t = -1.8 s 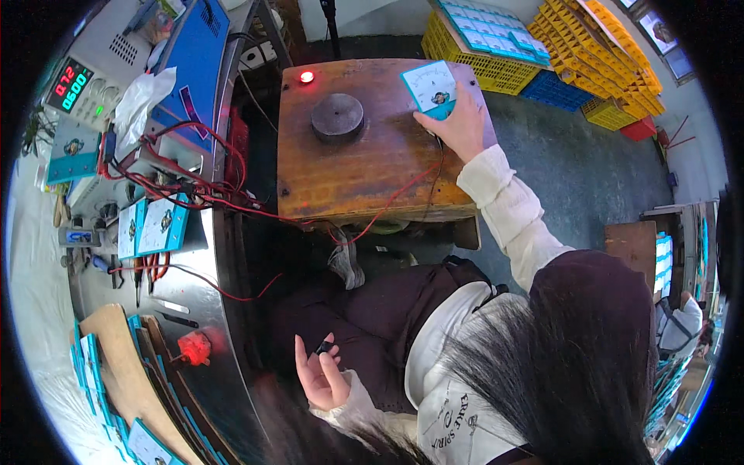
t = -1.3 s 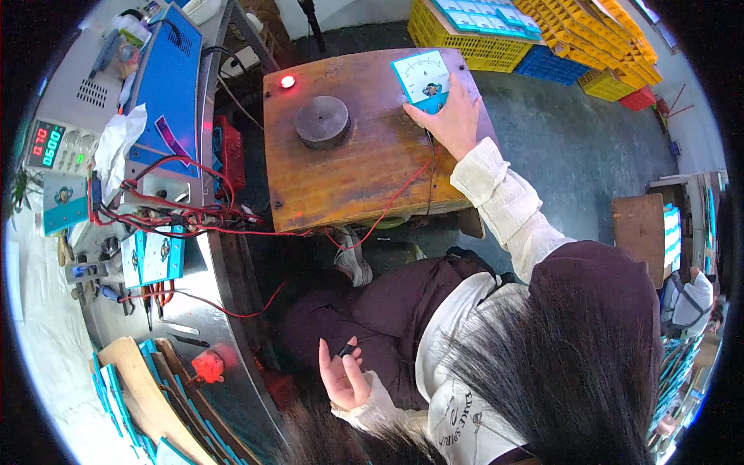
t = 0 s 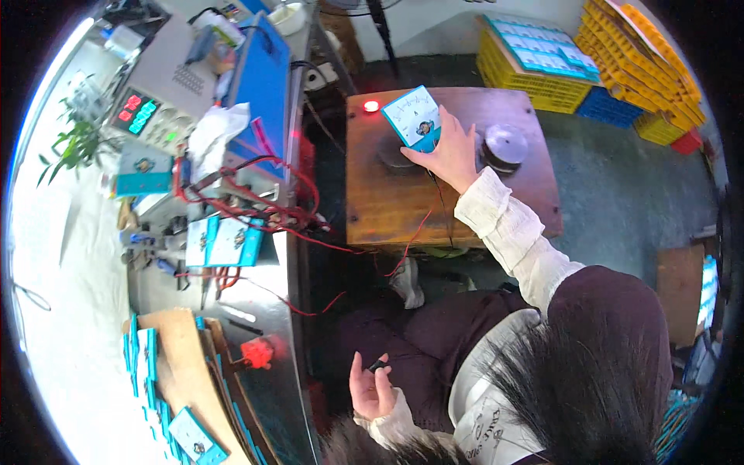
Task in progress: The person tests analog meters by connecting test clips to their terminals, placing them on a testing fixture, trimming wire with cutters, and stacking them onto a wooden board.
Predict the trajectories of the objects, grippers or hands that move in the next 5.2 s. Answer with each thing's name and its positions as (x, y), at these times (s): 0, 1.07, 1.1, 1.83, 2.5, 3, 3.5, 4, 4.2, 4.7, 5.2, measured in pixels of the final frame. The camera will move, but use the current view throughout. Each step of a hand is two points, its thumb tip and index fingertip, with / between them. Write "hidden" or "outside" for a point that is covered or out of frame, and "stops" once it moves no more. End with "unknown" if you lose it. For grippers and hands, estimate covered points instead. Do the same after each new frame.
teal analog ammeter: (415, 120) (336, 404) (337, 404) (341, 389) (340, 380) (494, 126) (503, 122) (502, 122) (501, 122) (499, 119) (492, 123)
red alligator test clip: hidden (380, 396) (381, 397) (385, 385) (377, 381) hidden hidden hidden hidden hidden hidden
black alligator test clip: hidden (382, 416) (383, 416) (387, 406) (385, 395) hidden hidden hidden hidden hidden hidden
small black tool: (378, 366) hidden hidden hidden hidden (383, 357) (388, 348) (381, 352) (383, 351) (383, 353) (391, 360)
left hand: (378, 369)/(352, 354) (360, 421)/(342, 415) (361, 421)/(341, 415) (360, 411)/(348, 401) (364, 396)/(350, 385) (391, 363)/(368, 344) (389, 353)/(370, 335) (385, 357)/(366, 340) (388, 356)/(369, 338) (390, 359)/(370, 342) (393, 365)/(377, 349)
right hand: (410, 150)/(447, 106) (391, 405)/(377, 389) (391, 405)/(380, 391) (390, 390)/(381, 383) (391, 401)/(341, 346) (479, 164)/(518, 122) (486, 145)/(530, 117) unknown

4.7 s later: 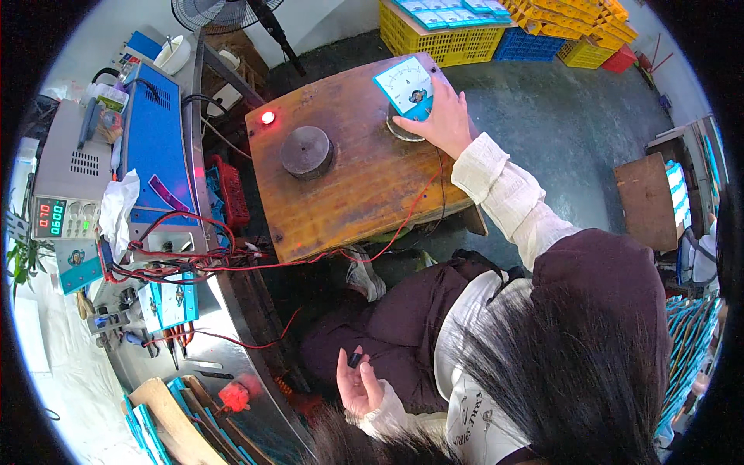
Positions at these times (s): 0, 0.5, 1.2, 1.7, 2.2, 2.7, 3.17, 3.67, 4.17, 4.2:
teal analog ammeter: (407, 88) (400, 94) (337, 434) (337, 433) (335, 438) (337, 432) (331, 427) (332, 433) outside outside
red alligator test clip: hidden hidden (371, 417) (368, 416) (363, 416) (362, 417) (359, 410) (361, 401) (391, 426) (388, 419)
left hand: (363, 363)/(339, 352) (369, 368)/(349, 356) (365, 444)/(344, 442) (365, 443)/(346, 440) (361, 446)/(347, 441) (363, 442)/(349, 438) (357, 437)/(343, 432) (356, 441)/(344, 436) outside outside
right hand: (396, 121)/(433, 76) (390, 131)/(422, 83) (388, 423)/(375, 416) (377, 418)/(365, 415) (372, 414)/(358, 416) (370, 416)/(357, 417) (367, 412)/(354, 410) (368, 403)/(358, 402) (399, 427)/(389, 431) (395, 421)/(386, 423)

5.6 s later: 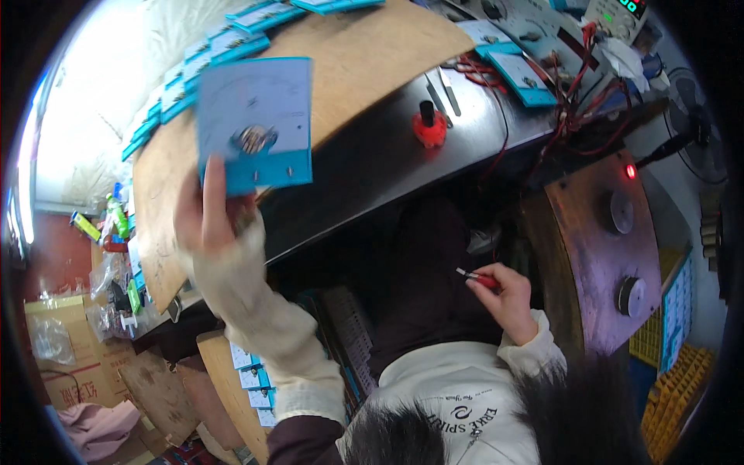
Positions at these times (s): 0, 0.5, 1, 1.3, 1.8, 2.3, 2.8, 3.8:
teal analog ammeter: (256, 126) (394, 216) (390, 223) (390, 226) (426, 227) (640, 283) stops
red alligator test clip: (484, 280) (473, 288) (439, 275) (437, 269) (460, 270) hidden hidden hidden
black alligator test clip: hidden (449, 276) (410, 277) (409, 279) (434, 280) hidden hidden hidden
left hand: (236, 199)/(217, 151) (383, 245)/(382, 225) (383, 259)/(373, 232) (380, 257)/(373, 234) (413, 259)/(400, 232) (475, 279)/(474, 242) (473, 275)/(472, 243) (470, 270)/(470, 236)
right hand: (472, 284)/(481, 275) (449, 287)/(462, 275) (426, 285)/(441, 270) (436, 275)/(447, 269) (441, 281)/(480, 223) (620, 282)/(648, 303) stops

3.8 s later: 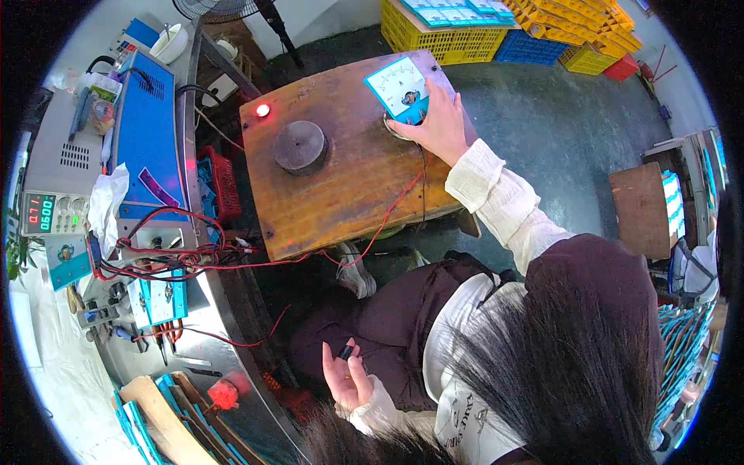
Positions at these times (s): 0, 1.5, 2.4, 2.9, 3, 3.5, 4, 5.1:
teal analog ammeter: (400, 91) (324, 422) (314, 400) (311, 399) (313, 399) (316, 444) outside hidden
red alligator test clip: hidden (357, 408) (350, 392) (348, 391) (349, 393) (335, 375) (358, 402) (349, 372)
black alligator test clip: hidden (370, 426) (365, 408) (360, 407) (362, 407) (358, 441) hidden hidden
left hand: (349, 358)/(321, 345) (346, 437)/(329, 431) (337, 420)/(318, 413) (336, 416)/(315, 410) (337, 417)/(315, 410) (340, 451)/(325, 448) outside outside
right hand: (393, 124)/(432, 79) (366, 412)/(355, 407) (361, 396)/(348, 392) (357, 395)/(345, 390) (357, 396)/(345, 391) (349, 385)/(340, 378) (365, 406)/(357, 406) (353, 372)/(347, 367)

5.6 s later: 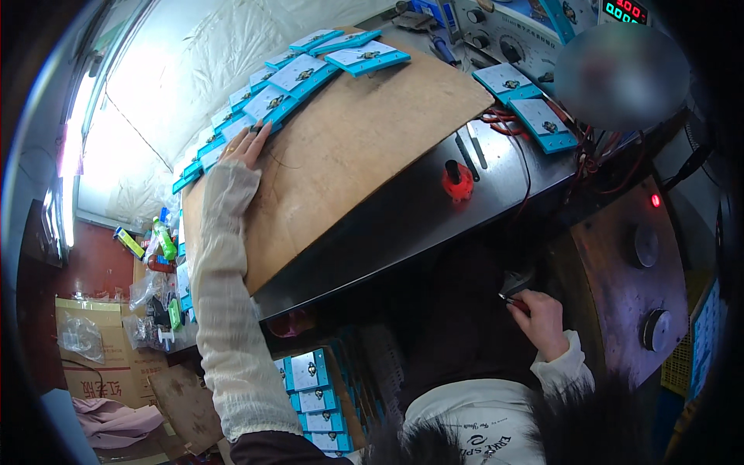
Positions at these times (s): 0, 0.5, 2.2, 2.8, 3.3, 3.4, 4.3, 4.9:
teal analog ammeter: (214, 153) (228, 234) (444, 262) (432, 266) (522, 272) (600, 273) (668, 327) (669, 329)
teal analog ammeter: (241, 129) (255, 189) stops
teal analog ammeter: (270, 106) (273, 138) stops
teal analog ammeter: (301, 76) (290, 103) stops
red alligator test clip: (517, 305) (502, 301) (488, 316) (471, 307) hidden hidden hidden hidden
small black tool: hidden hidden hidden hidden hidden hidden (609, 415) (595, 396)
left hand: (251, 163)/(267, 122) (217, 242)/(181, 231) (432, 291)/(426, 267) (423, 295)/(418, 273) (487, 311)/(491, 282) (495, 303)/(503, 284) (643, 408)/outside (620, 387)/outside
right hand: (513, 308)/(519, 302) (497, 303)/(502, 296) (469, 326)/(480, 311) (466, 315)/(474, 305) (502, 317)/(566, 267) (569, 308)/(624, 285) (651, 320)/(675, 344) (651, 321)/(675, 344)

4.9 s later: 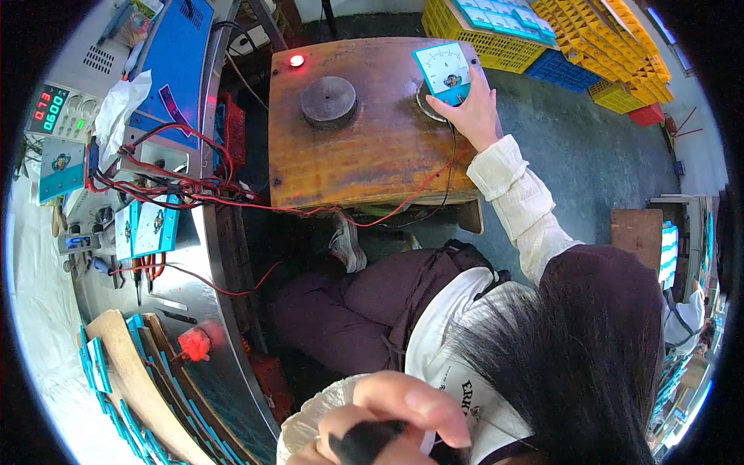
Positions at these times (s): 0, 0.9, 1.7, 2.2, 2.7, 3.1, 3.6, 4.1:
teal analog ammeter: (445, 73) (321, 207) (295, 400) (294, 397) (342, 157) (432, 70) stops
small black tool: (366, 441) (325, 344) hidden hidden (337, 339) (324, 341) (335, 338) (336, 339)
left hand: outside (336, 350)/(308, 342) (321, 418)/(302, 408) (316, 416)/(303, 404) (352, 347)/(316, 329) (334, 345)/(302, 329) (344, 343)/(314, 326) (345, 343)/(315, 327)
right hand: (424, 100)/(468, 65) (345, 253)/(337, 178) (347, 391)/(333, 385) (351, 391)/(321, 378) (361, 213)/(372, 139) (418, 98)/(457, 68) (419, 99)/(466, 67) (420, 99)/(464, 65)

